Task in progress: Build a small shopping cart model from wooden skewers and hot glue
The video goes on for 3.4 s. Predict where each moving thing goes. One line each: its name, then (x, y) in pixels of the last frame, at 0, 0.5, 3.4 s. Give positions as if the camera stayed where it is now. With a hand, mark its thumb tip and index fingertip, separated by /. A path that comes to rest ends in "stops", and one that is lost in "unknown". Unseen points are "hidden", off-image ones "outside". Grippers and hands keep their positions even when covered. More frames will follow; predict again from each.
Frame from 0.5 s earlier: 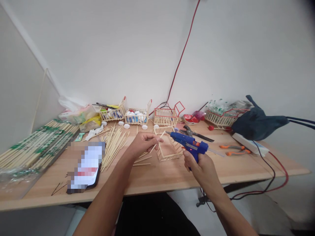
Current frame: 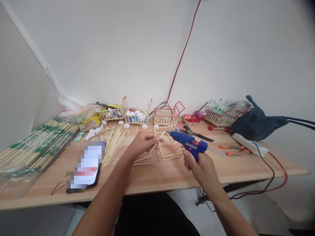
blue hot glue gun: (190, 144) (189, 144) (177, 155)
short wooden skewer piece: (158, 141) (158, 141) (152, 135)
left hand: (163, 138)/(164, 142) (163, 138)/(164, 142) (154, 133)/(155, 134)
right hand: (184, 149)/(188, 161) (183, 150)/(187, 165) (174, 162)/(182, 179)

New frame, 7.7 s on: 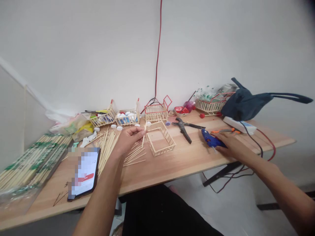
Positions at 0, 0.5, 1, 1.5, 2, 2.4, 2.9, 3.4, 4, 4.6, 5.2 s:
short wooden skewer piece: (144, 134) (163, 138) (168, 141) hidden hidden hidden hidden hidden (162, 148) (159, 150) (159, 149)
left hand: (147, 132)/(146, 133) (162, 139)/(162, 143) (165, 143)/(165, 147) (167, 144)/(167, 149) (167, 145)/(167, 149) (167, 145)/(167, 149) (167, 145)/(168, 150) (164, 136)/(165, 140) (153, 152)/(154, 152) stops

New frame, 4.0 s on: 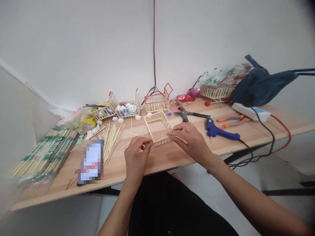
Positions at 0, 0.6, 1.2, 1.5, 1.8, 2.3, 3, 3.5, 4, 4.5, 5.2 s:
left hand: (151, 143)/(153, 143) (152, 143)/(153, 144) (152, 143)/(153, 144) (151, 143)/(154, 144) (151, 142)/(153, 143) (152, 147)/(155, 141) (153, 145)/(157, 139) (148, 143)/(152, 138) (134, 142)/(133, 135) (138, 144)/(138, 138) (131, 143)/(132, 152)
right hand: (172, 137)/(168, 136) (165, 138)/(164, 138) (166, 137)/(165, 138) (166, 137)/(165, 139) (166, 137)/(164, 138) (167, 138)/(163, 138) (180, 131)/(172, 124) (171, 141)/(164, 139) (168, 138)/(164, 137) (161, 137)/(162, 139) (161, 135)/(163, 137)

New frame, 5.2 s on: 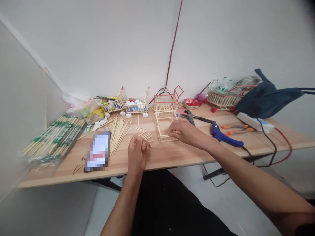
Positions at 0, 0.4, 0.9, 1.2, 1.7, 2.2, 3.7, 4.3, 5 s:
short wooden skewer piece: (166, 136) (166, 136) (166, 136) (166, 136) (166, 136) (171, 135) (176, 134) stops
left hand: (142, 136)/(141, 145) (139, 136)/(141, 145) (137, 137)/(140, 146) (133, 137)/(139, 148) (151, 141)/(153, 135) (166, 139)/(170, 135) (172, 130)/(171, 136) (172, 131)/(173, 136) (162, 139)/(170, 131)
right hand: (169, 133)/(170, 135) (169, 134)/(170, 136) (169, 134)/(170, 137) (170, 134)/(170, 138) (174, 137)/(170, 135) (178, 134)/(174, 131) (182, 138)/(181, 138) stops

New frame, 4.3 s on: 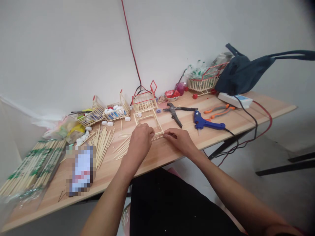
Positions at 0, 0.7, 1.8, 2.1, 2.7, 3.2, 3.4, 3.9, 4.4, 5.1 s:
left hand: (151, 133)/(153, 137) (137, 146)/(145, 135) (148, 150)/(152, 136) (141, 140)/(142, 134) (147, 139)/(149, 134) (147, 139)/(150, 135) (147, 140)/(149, 133) (156, 145)/(158, 132) (156, 145)/(158, 132) (157, 147)/(159, 133)

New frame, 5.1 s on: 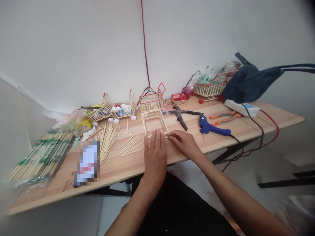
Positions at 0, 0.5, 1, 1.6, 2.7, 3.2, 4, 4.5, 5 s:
blue hot glue gun: (210, 127) (210, 127) (210, 127) (210, 127) (210, 126) (208, 131) (186, 155) stops
short wooden skewer piece: hidden hidden hidden (137, 150) (125, 146) (135, 153) (157, 160) stops
left hand: (162, 147)/(165, 133) (151, 151)/(157, 133) (135, 148)/(138, 140) (129, 154)/(133, 154) (124, 151)/(126, 151) (135, 151)/(135, 153) (160, 157)/(160, 161) stops
right hand: (170, 137)/(168, 137) (170, 137)/(168, 138) (171, 136)/(169, 137) (174, 135)/(170, 134) (213, 130)/(215, 126) (202, 134)/(198, 137) (181, 159)/(187, 171) (180, 158)/(190, 174) (181, 158)/(192, 172)

